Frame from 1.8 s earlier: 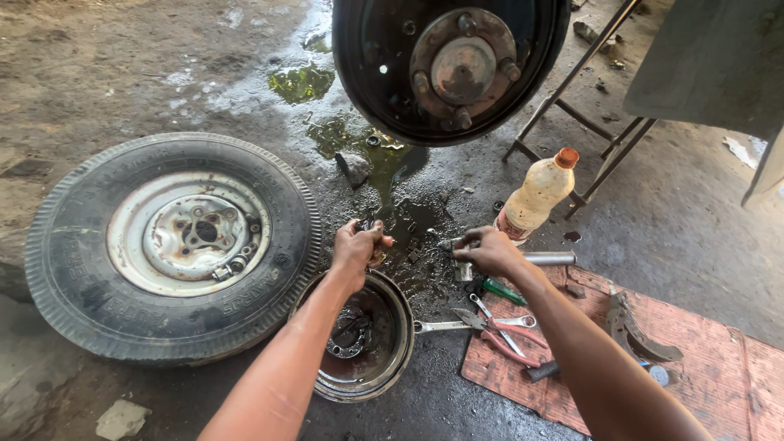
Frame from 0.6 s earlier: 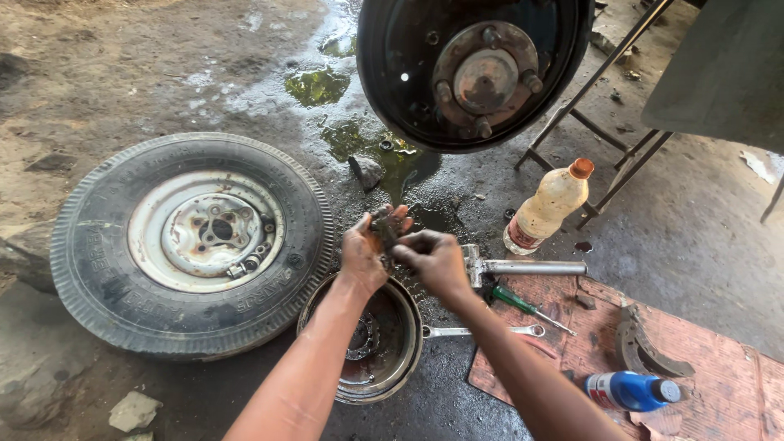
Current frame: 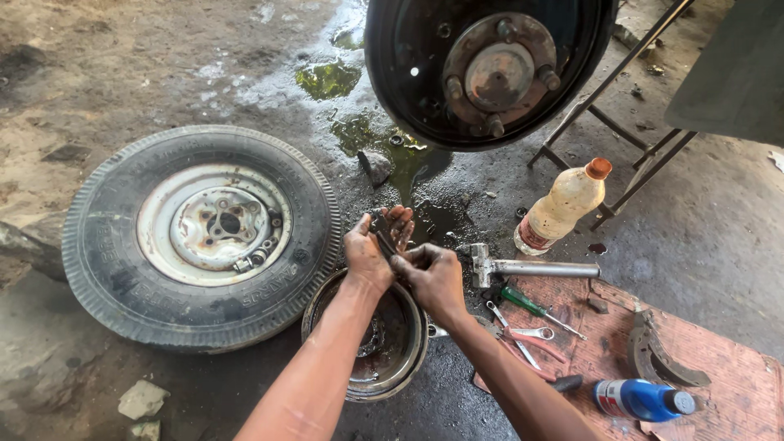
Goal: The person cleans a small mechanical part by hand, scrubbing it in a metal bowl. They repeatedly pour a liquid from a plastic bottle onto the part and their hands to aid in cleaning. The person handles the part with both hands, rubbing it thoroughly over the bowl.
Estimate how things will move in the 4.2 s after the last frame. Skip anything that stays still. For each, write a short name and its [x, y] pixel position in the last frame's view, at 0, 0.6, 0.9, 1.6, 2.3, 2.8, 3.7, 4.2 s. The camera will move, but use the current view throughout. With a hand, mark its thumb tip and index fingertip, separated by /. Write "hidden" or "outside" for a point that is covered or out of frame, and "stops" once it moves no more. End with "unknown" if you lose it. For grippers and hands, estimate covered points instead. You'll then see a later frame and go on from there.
bunch of small greasy metal brake parts: [387, 239] [390, 240] [390, 239] [393, 238] [396, 242] [407, 239] [408, 236] [417, 251]
small dark scrubbing piece: [399, 256] [411, 256] [408, 257] [392, 267] [414, 257] [415, 255] [414, 252] [424, 233]
left hand: [371, 218]/[390, 211] [373, 220]/[391, 217] [376, 224]/[396, 216] [379, 225]/[395, 213] [383, 226]/[402, 215] [393, 231]/[420, 220] [400, 232]/[419, 220] [406, 237]/[416, 222]
right hand: [399, 255]/[403, 258] [411, 257]/[410, 255] [409, 257]/[407, 258] [410, 258]/[402, 252] [421, 254]/[417, 254] [417, 248]/[421, 253] [421, 240]/[424, 249] [429, 228]/[429, 223]

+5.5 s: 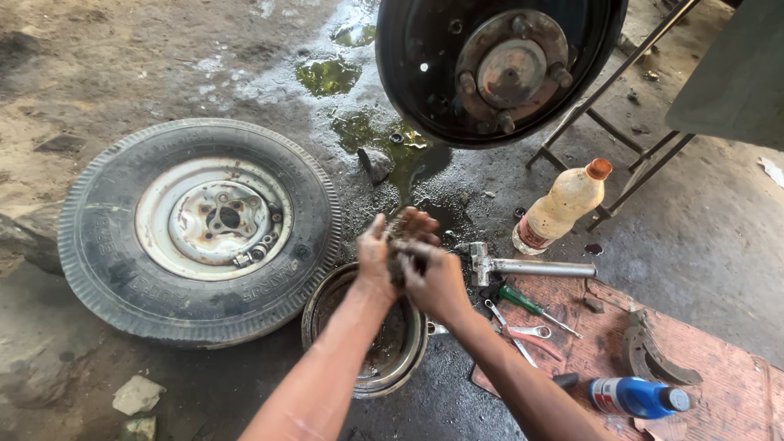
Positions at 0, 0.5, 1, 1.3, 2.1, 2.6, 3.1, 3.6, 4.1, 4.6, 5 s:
bunch of small greasy metal brake parts: [399, 243] [398, 231] [389, 243] [386, 234] [386, 233] [392, 246] [399, 259] [397, 261] [395, 263] [393, 265] [411, 262]
left hand: [383, 220]/[411, 212] [383, 210]/[405, 202] [360, 214]/[393, 222] [370, 205]/[391, 215] [361, 198]/[405, 210] [354, 213]/[418, 218] [358, 215]/[430, 224] [352, 217]/[420, 220] [358, 208]/[433, 221] [359, 214]/[434, 228] [372, 214]/[440, 242]
right hand: [407, 265]/[397, 256] [403, 256]/[396, 243] [396, 264]/[400, 238] [406, 262]/[403, 242] [393, 242]/[388, 220] [400, 256]/[391, 227] [406, 248]/[400, 218] [393, 258]/[386, 220] [397, 247]/[390, 218] [395, 257]/[387, 230] [444, 226]/[424, 227]

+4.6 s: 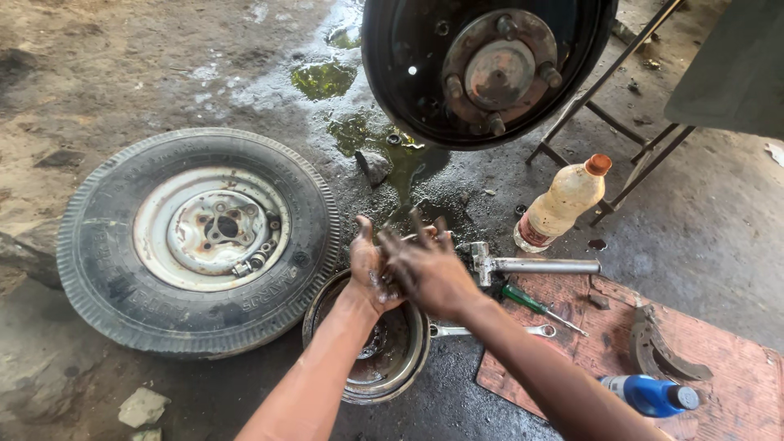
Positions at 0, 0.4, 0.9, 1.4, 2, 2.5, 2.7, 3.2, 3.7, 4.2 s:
bunch of small greasy metal brake parts: [390, 269] [408, 266] [407, 246] [399, 267] [393, 257] [396, 256] [403, 255] [398, 245] [397, 252] [406, 270]
left hand: [354, 219]/[431, 231] [367, 218]/[437, 245] [394, 231]/[425, 232] [375, 221]/[426, 240] [350, 218]/[423, 229] [351, 208]/[416, 228] [356, 208]/[412, 230] [354, 199]/[410, 215] [365, 206]/[410, 232] [371, 207]/[423, 230]
right hand: [391, 262]/[383, 234] [440, 229]/[421, 230] [398, 276]/[394, 252] [416, 274]/[410, 222] [413, 267]/[416, 219] [419, 262]/[427, 211] [418, 255]/[428, 207] [417, 262]/[431, 212] [420, 259]/[429, 209] [418, 262]/[424, 214]

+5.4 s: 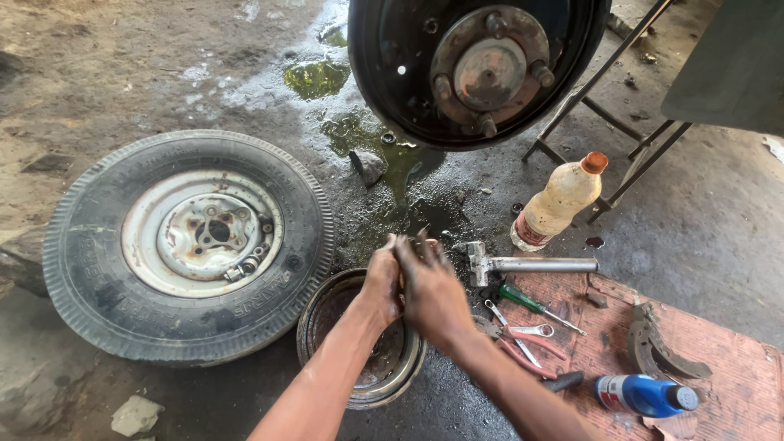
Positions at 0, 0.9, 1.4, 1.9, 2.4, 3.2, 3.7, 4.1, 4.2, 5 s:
bunch of small greasy metal brake parts: hidden [402, 285] [404, 286] [396, 280] [393, 281] [399, 277] [397, 268] [392, 260] [405, 263] [394, 266]
left hand: [388, 232]/[431, 246] [379, 234]/[429, 264] [380, 235]/[423, 259] [374, 228]/[421, 262] [376, 224]/[414, 260] [377, 224]/[415, 261] [377, 229]/[424, 236] [383, 227]/[425, 233] [385, 230]/[424, 240] [369, 222]/[408, 229]
right hand: [410, 272]/[406, 230] [414, 286]/[418, 229] [424, 287]/[413, 233] [417, 278]/[403, 229] [427, 272]/[419, 221] [421, 264]/[415, 216] [410, 267]/[418, 216] [410, 272]/[410, 218] [411, 264]/[421, 208] [423, 277]/[422, 223]

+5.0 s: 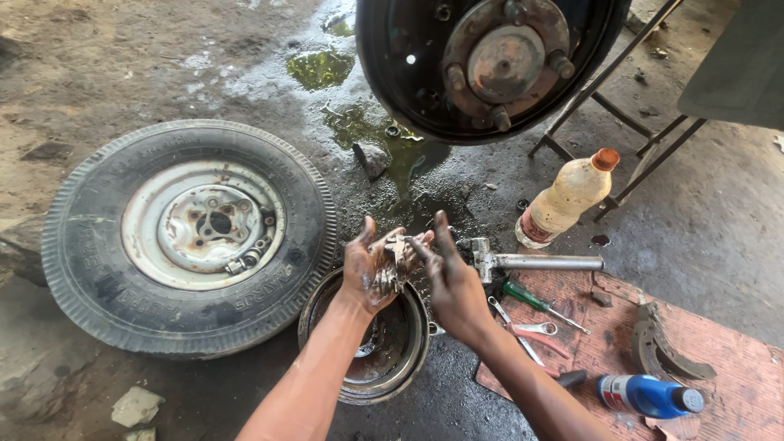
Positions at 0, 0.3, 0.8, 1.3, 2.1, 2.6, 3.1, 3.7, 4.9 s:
bunch of small greasy metal brake parts: [393, 261] [394, 253] [399, 246] [383, 252] [394, 249] [396, 249] [386, 249] [402, 261] [395, 250]
left hand: [368, 216]/[408, 223] [342, 213]/[411, 218] [376, 212]/[417, 213] [377, 217]/[405, 216] [390, 225]/[415, 220] [374, 223]/[395, 216] [367, 231]/[381, 222] [381, 233]/[400, 227] [369, 214]/[419, 224]
right hand: [424, 272]/[423, 217] [405, 291]/[397, 238] [407, 289]/[389, 241] [425, 286]/[389, 259] [416, 287]/[390, 245] [420, 283]/[423, 226] [423, 284]/[424, 225] [415, 271]/[420, 215] [388, 272]/[410, 210]

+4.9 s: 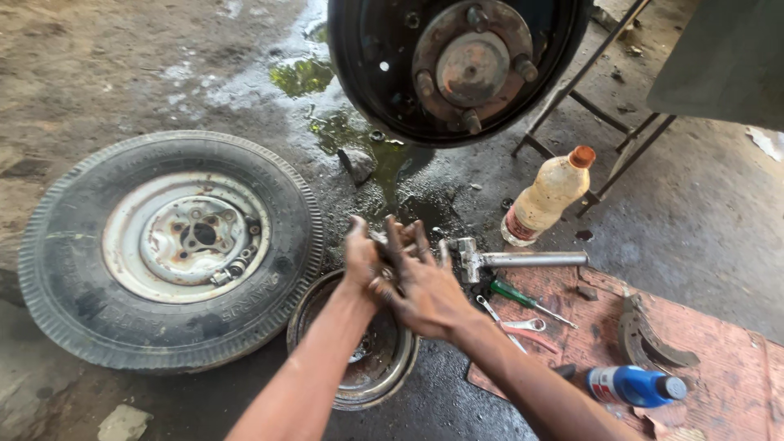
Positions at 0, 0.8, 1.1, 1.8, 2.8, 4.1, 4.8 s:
bunch of small greasy metal brake parts: [382, 254] [394, 277] [386, 253] [422, 224] [445, 244] [435, 237] [433, 241]
clear plastic bottle with orange cap and red label: [546, 197] [546, 197] [546, 197] [562, 199] [588, 163] [583, 150] [576, 150]
left hand: [356, 218]/[406, 227] [415, 246]/[426, 235] [388, 211]/[403, 228] [429, 201]/[434, 209] [436, 215]/[454, 220] [417, 215]/[435, 211] [425, 214]/[435, 212]
right hand: [374, 276]/[395, 213] [465, 269]/[446, 243] [586, 213]/[574, 217] [574, 183]/[537, 197] [569, 145]/[553, 146] [563, 143]/[550, 135] [533, 153]/[534, 137]

